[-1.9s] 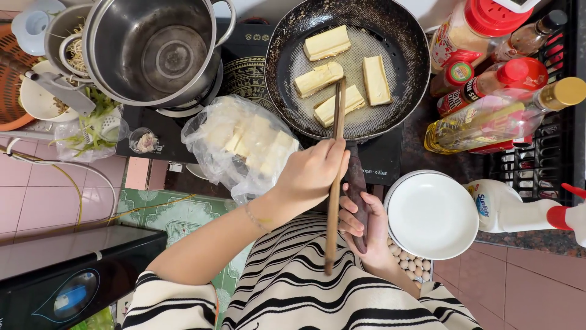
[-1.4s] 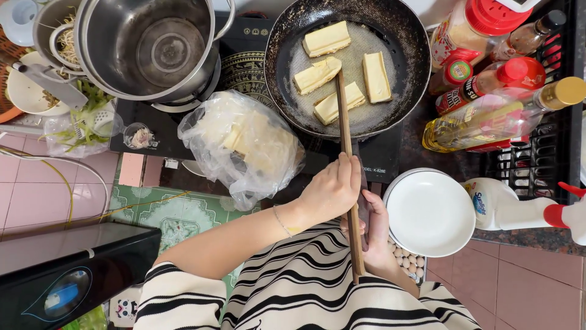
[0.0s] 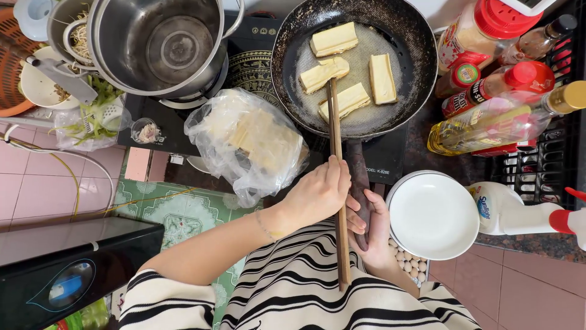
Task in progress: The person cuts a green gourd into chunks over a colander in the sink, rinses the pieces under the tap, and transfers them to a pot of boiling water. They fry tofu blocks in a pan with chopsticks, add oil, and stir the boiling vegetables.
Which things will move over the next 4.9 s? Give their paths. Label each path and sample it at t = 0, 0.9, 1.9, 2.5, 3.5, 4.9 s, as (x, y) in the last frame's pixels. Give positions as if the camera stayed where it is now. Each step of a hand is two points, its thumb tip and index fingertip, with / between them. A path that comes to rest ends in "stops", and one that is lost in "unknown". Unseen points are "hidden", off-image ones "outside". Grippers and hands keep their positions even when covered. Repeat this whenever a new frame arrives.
long wooden chopsticks: (338, 179) (319, 190) (323, 177) (310, 176) (310, 205) (348, 196)
left hand: (339, 183)/(340, 160) (316, 192)/(321, 173) (324, 179)/(323, 163) (315, 185)/(312, 170) (327, 194)/(327, 183) (367, 197)/(370, 173)
right hand: (369, 191)/(350, 188) (367, 190)/(350, 186) (367, 189)/(349, 185) (368, 194)/(350, 190) (371, 198)/(354, 193) (367, 198)/(356, 203)

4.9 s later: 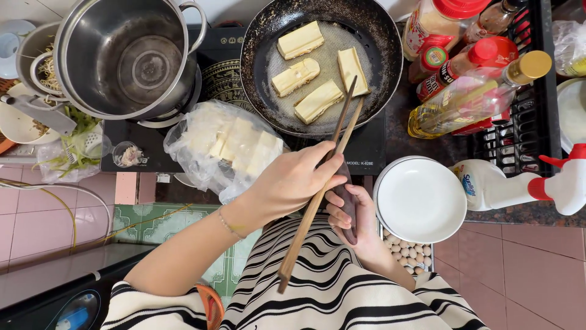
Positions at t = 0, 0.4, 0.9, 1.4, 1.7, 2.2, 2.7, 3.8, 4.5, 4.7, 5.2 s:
long wooden chopsticks: (323, 183) (356, 187) (347, 196) (269, 141) (286, 125) (312, 132) (288, 133) (294, 122) (288, 128) (258, 126) (269, 132)
rectangular tofu block: (300, 40) (300, 40) (300, 40) (300, 40) (300, 40) (301, 42) (306, 39) (308, 35) (310, 33) (310, 34) (306, 36)
left hand: (341, 181)/(340, 157) (367, 190)/(360, 168) (366, 187)/(359, 165) (288, 133)/(285, 116) (304, 124)/(299, 107) (324, 140)/(318, 126) (305, 125)/(303, 113) (310, 121)/(303, 112) (295, 146)/(292, 133) (274, 134)/(274, 115) (274, 140)/(271, 127)
right hand: (350, 185)/(340, 192) (363, 182)/(345, 188) (356, 176)/(338, 177) (346, 187)/(331, 185) (345, 191)/(331, 187) (344, 191)/(330, 188) (347, 191)/(332, 187) stops

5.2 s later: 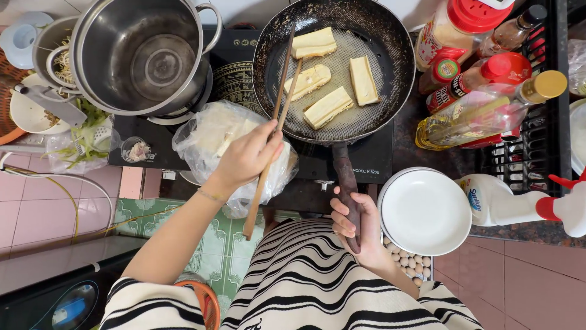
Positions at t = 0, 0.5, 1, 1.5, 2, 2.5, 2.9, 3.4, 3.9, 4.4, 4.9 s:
long wooden chopsticks: (275, 136) (262, 139) (118, 268) (181, 170) (209, 133) stops
cooking oil bottle with gold cap: (481, 116) (481, 116) (481, 116) (481, 116) (481, 116) (481, 116) (481, 116) (453, 152) hidden outside outside
rectangular tofu block: (313, 43) (292, 35) stops
left hand: (280, 143)/(277, 131) (274, 147)/(271, 135) (106, 301)/(117, 276) (182, 177)/(185, 174) (149, 181)/(143, 174) (169, 184)/(177, 184) (158, 170)/(153, 176) (160, 192)/(156, 188) (83, 231)/(47, 197) outside outside
right hand: (354, 195)/(339, 192) (357, 193)/(341, 190) (315, 183)/(302, 193) (233, 231)/(229, 234) (194, 210)/(188, 204) (316, 252)/(311, 248) (423, 183)/(461, 181) (456, 120)/(505, 138) (268, 183)/(296, 168) (103, 186)/(35, 158) (33, 163)/outside

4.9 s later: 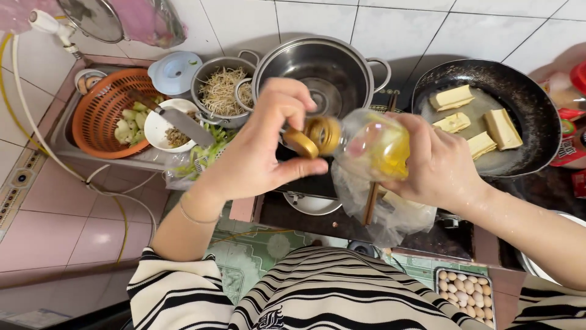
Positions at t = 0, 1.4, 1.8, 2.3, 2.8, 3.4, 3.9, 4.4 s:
cooking oil bottle with gold cap: (371, 147) (247, 153) (249, 153) (250, 152) (251, 149) (263, 140) (300, 176) outside
left hand: (327, 182)/(302, 139) (242, 180)/(242, 134) (246, 177)/(250, 131) (247, 176)/(254, 131) (246, 174)/(254, 128) (259, 174)/(251, 127) (304, 222)/(285, 169) (559, 312)/(574, 241)
right hand: (372, 168)/(397, 118) (383, 210)/(390, 195) (390, 216)/(396, 202) (397, 220)/(403, 207) (398, 225)/(405, 213) (392, 228)/(397, 217) (343, 232)/(365, 192) outside

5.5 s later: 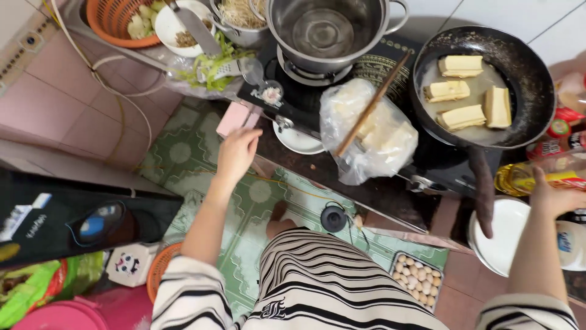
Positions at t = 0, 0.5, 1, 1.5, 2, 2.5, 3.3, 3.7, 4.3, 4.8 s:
long wooden chopsticks: (374, 104) (374, 104) (374, 104) (374, 104) (374, 104) (374, 104) (349, 94) (287, 26) outside outside
cooking oil bottle with gold cap: (548, 174) (486, 142) stops
small clear plastic cup: (271, 93) (271, 93) (272, 72) outside outside (278, 55) (264, 50) hidden hidden hidden
chopped shallots: (272, 94) (272, 94) (276, 83) (335, 15) (321, 17) (321, 17) (321, 17) (321, 17) (321, 17) (316, 24)
left hand: (256, 139)/(259, 132) (255, 77)/(262, 74) (254, 70)/(263, 67) outside/(325, 4) outside (270, 71)/(278, 63) (291, 113)/(305, 108) (265, 74)/(274, 64) (204, 5)/outside outside

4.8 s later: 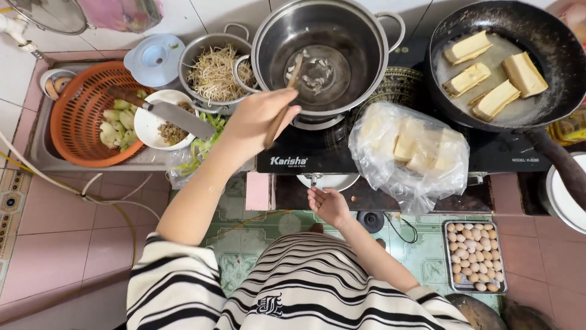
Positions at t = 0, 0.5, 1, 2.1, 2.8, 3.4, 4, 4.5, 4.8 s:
long wooden chopsticks: (285, 101) (279, 106) (249, 89) (244, 192) (276, 167) (286, 162) (236, 139) (210, 132) (178, 128)
chopped shallots: (313, 75) (312, 75) (316, 71) (292, 50) stops
orange plastic colander: (100, 115) (100, 115) (100, 115) (100, 115) (100, 115) (100, 115) (132, 122) (121, 120) (115, 114)
left hand: (295, 109)/(294, 95) (298, 103)/(299, 95) (275, 84)/(277, 84) (232, 219)/(232, 204) (294, 193)/(285, 187) (182, 212)/(175, 203) (118, 166)/(126, 164) (98, 151)/(100, 160) (97, 149)/(106, 153)
right hand: (324, 191)/(314, 190) (322, 186)/(308, 187) (321, 187)/(308, 187) (317, 197)/(308, 198) (311, 211)/(298, 225) (331, 206)/(336, 218) (268, 195)/(272, 210) (239, 186)/(243, 200) (210, 175)/(217, 189)

